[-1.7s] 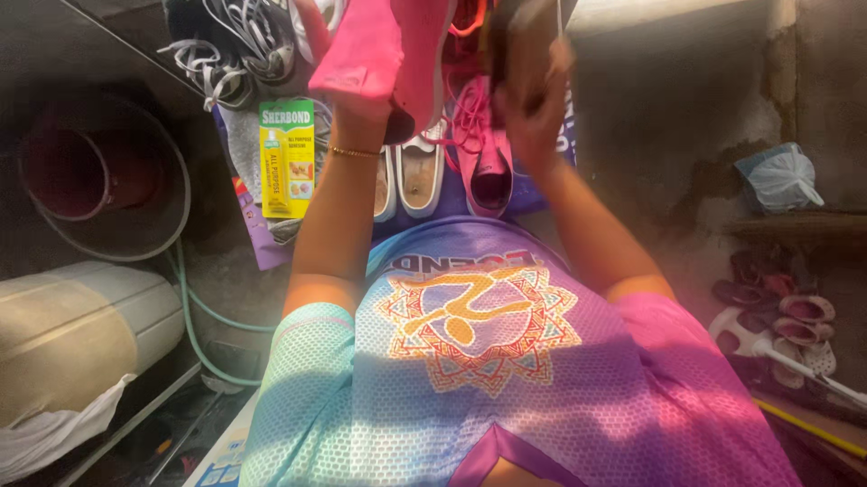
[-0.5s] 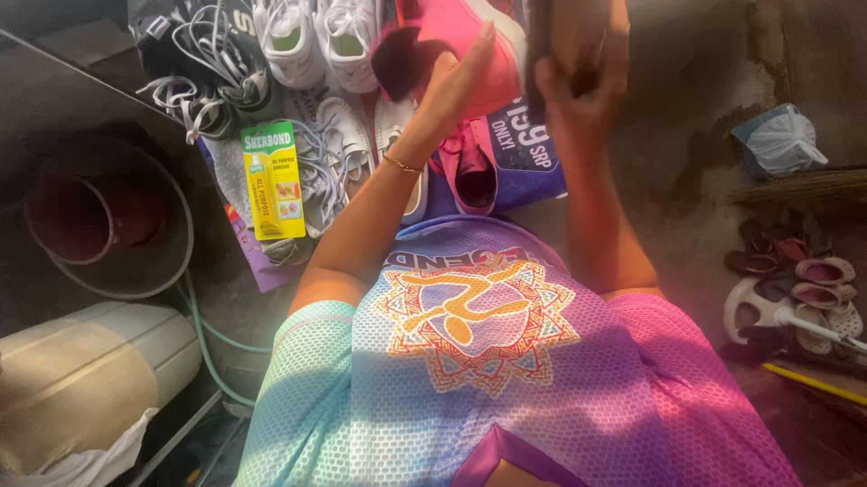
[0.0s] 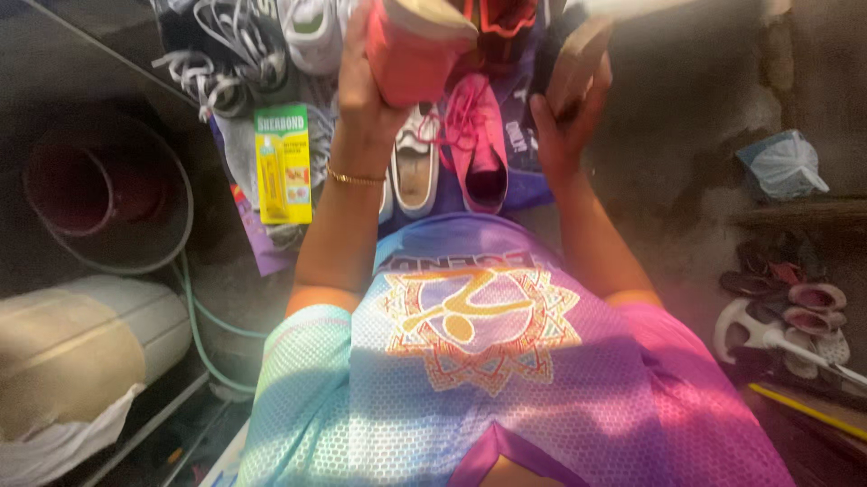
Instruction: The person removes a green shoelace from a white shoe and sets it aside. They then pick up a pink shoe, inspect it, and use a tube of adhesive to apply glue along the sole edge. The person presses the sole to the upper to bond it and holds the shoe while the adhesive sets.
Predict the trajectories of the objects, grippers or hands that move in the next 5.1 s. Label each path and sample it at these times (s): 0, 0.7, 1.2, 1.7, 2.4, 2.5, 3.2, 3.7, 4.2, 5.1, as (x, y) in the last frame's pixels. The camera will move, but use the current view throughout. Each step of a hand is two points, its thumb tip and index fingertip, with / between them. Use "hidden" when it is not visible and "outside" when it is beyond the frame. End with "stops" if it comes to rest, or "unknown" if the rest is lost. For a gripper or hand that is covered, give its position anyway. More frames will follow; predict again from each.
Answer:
pink sneaker without laces: (413, 49) (383, 59) (382, 63) (382, 69) (382, 86) (382, 97) (366, 95) (468, 96) (444, 100) (456, 136)
wooden shoe brush: (572, 65) (484, 40) (477, 50) (454, 49) (517, 36) (520, 38) (473, 73) hidden hidden hidden
left hand: (365, 11)/outside (333, 45)/(362, 23) (374, 76)/(375, 56) (366, 77)/(379, 50) (406, 133)/(397, 136) (431, 156)/(400, 163) (409, 187)/(382, 178) (446, 198)/(434, 190) (430, 120)/(377, 46) (450, 152)/(437, 106)
right hand: (528, 98)/(593, 49) (477, 78)/(504, 13) (468, 89)/(492, 18) (442, 102)/(477, 12) (502, 56)/outside (495, 80)/(504, 12) (476, 68)/(473, 81) (510, 63)/(475, 34) (454, 138)/(472, 27) (466, 192)/(456, 88)

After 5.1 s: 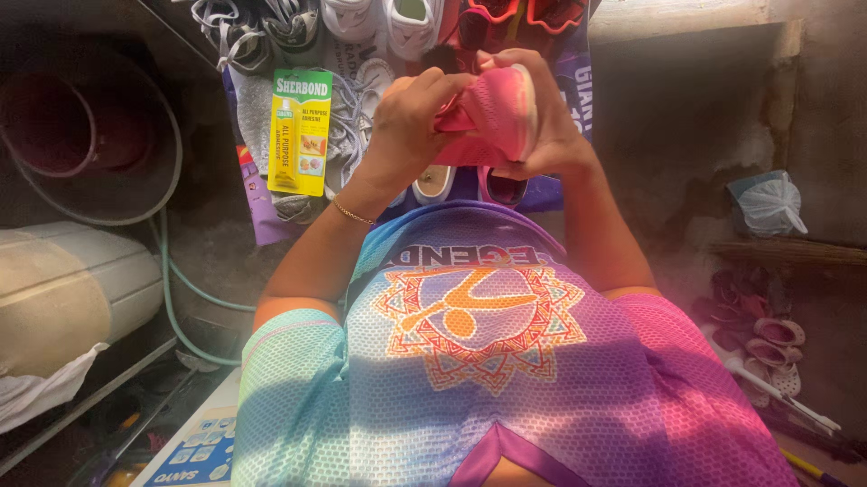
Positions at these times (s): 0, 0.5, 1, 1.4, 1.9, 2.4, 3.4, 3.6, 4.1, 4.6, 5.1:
pink sneaker without laces: (490, 116) (471, 74) (403, 83) (442, 84) (439, 92) (432, 95) (423, 107) (438, 109) (403, 120) stops
yellow and green Sherbond blister card: (299, 133) (299, 133) (299, 133) (299, 133) (299, 133) (299, 133) (299, 133) (299, 133) (309, 124) (312, 108) (323, 92)
yellow adhesive tube: (283, 146) (283, 146) (283, 146) (283, 146) (283, 146) (283, 146) (283, 146) (287, 141) (296, 127) (307, 121) (326, 106)
small white tube cap: (286, 104) (286, 104) (286, 104) (286, 104) (286, 104) (286, 104) (286, 104) (289, 101) (295, 94) (267, 75) (286, 64)
left hand: (481, 133)/(477, 81) (432, 138)/(442, 90) (381, 46)/(364, 8) (471, 110)/(439, 32) (448, 101)/(423, 54) (432, 98)/(412, 60) (406, 58)/(386, 43) (322, 91)/(298, 77) (321, 123)/(288, 107) (330, 80)/(318, 70) (348, 76)/(343, 63)
right hand: (490, 177)/(499, 65) (498, 147)/(530, 123) (483, 124)/(473, 98) (478, 55)/(464, 2) (490, 49)/(465, 16) (476, 38)/(443, 25) (461, 30)/(450, 39) (469, 26)/(462, 32) (433, 81)/(426, 67) (383, 132)/(376, 123) (410, 115)/(395, 121)

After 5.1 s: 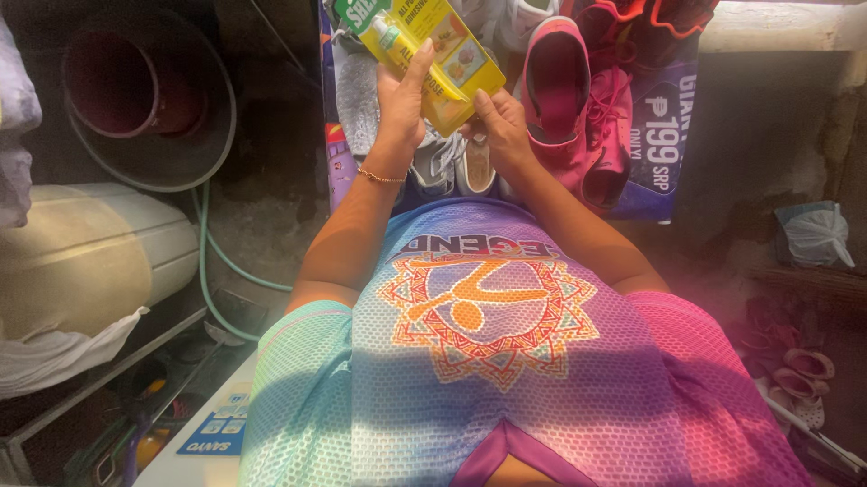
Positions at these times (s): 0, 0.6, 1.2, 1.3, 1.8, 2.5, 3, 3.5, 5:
yellow and green Sherbond blister card: (423, 54) (439, 45) (476, 52) (479, 58) (478, 36) (474, 41) (469, 37) (477, 40) (497, 59)
yellow adhesive tube: (420, 70) (416, 47) (451, 70) (451, 74) (449, 41) (436, 47) (433, 48) (431, 49) (464, 63)
small white tube cap: (381, 26) outside outside outside outside outside outside outside hidden
left hand: (425, 49)/(418, 37) (439, 30)/(425, 23) (448, 32)/(489, 38) (447, 35)/(491, 40) (472, 93)/(470, 32) (448, 90)/(475, 53) (425, 82)/(454, 37) (456, 78)/(420, 12) (466, 113)/(466, 24)
right hand: (482, 94)/(464, 99) (469, 94)/(464, 97) (496, 98)/(470, 102) (497, 102)/(472, 105) (480, 102)/(471, 92) (496, 81)/(488, 71) (502, 73)/(485, 58) (469, 91)/(515, 19) (492, 24)/outside

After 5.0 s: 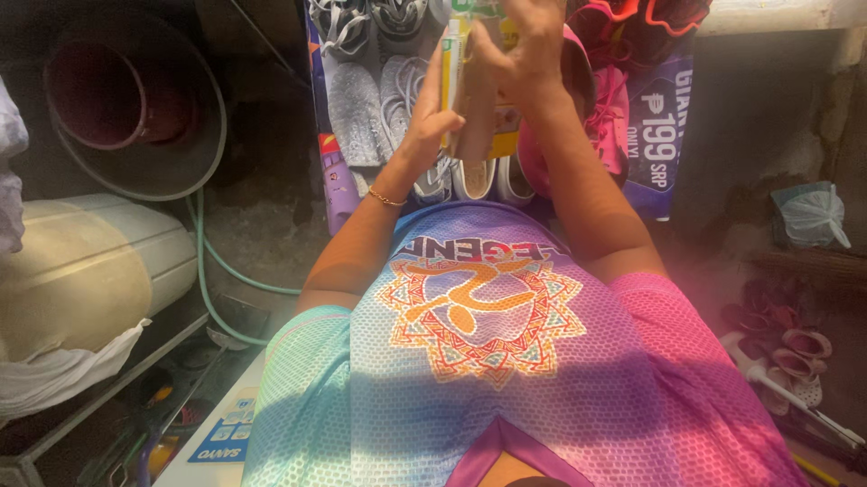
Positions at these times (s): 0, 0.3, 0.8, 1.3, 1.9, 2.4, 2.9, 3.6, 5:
yellow and green Sherbond blister card: (481, 78) (472, 72) (467, 73) (477, 66) (441, 44) (428, 40) (379, 61) (412, 75) (417, 106)
yellow adhesive tube: (448, 81) (434, 71) (433, 70) (438, 72) (444, 77) (465, 52) (485, 77) (468, 100) (382, 82)
small white tube cap: hidden hidden hidden hidden (470, 36) (520, 12) (490, 9) (465, 47) (377, 22)
left hand: (455, 123)/(451, 33) (446, 92)/(432, 42) (427, 87)/(415, 41) (424, 76)/(427, 61) (403, 70)/(421, 63) (381, 65)/(393, 48) (400, 86)/(345, 57) (410, 107)/(386, 67) (393, 85)/(393, 68)
right hand: (477, 32)/outside (452, 82)/(461, 13) (454, 57)/(460, 53) (457, 64)/(458, 50) (445, 72)/(465, 31) (491, 41)/(500, 10) (491, 43)/(477, 25) (441, 95)/(451, 80) (441, 115)/(447, 93)

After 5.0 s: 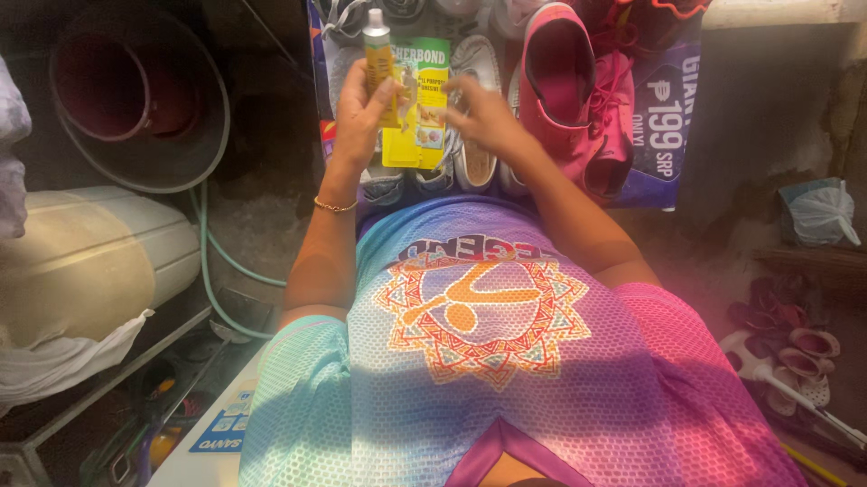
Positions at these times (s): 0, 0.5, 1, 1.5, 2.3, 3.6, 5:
yellow and green Sherbond blister card: (417, 103) (412, 95) (399, 75) (460, 63) (675, 20) (563, 108) (653, 117)
yellow adhesive tube: (381, 78) (370, 73) (337, 83) (327, 75) (476, 68) (483, 90) (601, 104)
small white tube cap: (375, 18) (350, 22) (290, 43) (285, 26) (464, 21) (488, 39) (613, 64)
left hand: (391, 81)/(392, 65) (386, 85)/(380, 67) (359, 83)/(340, 68) (355, 73)/(337, 61) (506, 74)/(495, 58) (503, 96)/(501, 75) (620, 107)/(613, 94)
right hand: (441, 111)/(447, 89) (397, 141)/(424, 121) (406, 130)/(419, 108) (507, 129)/(525, 89) (660, 59)/(688, 32) (550, 157)/(568, 131) (670, 115)/(675, 112)

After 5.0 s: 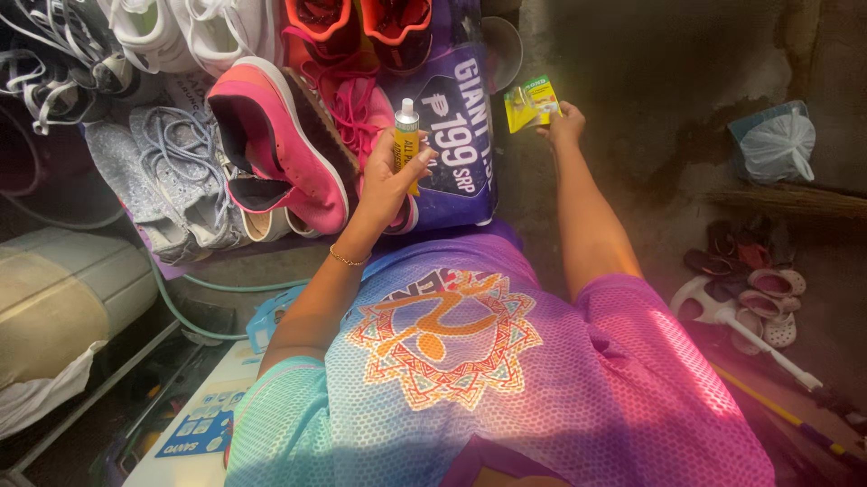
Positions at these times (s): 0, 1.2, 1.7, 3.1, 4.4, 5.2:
yellow adhesive tube: (408, 152) (273, 200) (250, 212) (279, 211) (287, 206) (288, 222)
small white tube cap: (408, 107) (278, 166) (239, 206) (277, 173) (286, 186) (274, 211)
left hand: (426, 153)/(421, 136) (308, 209)/(302, 187) (255, 226)/(280, 201) (285, 221)/(304, 187) (296, 213)/(313, 205) (307, 235)/(301, 212)
right hand: (549, 98)/(557, 92) (243, 152)/(288, 161) (243, 205)/(242, 189) (281, 167)/(288, 161) (291, 182)/(292, 182) (278, 204)/(285, 201)

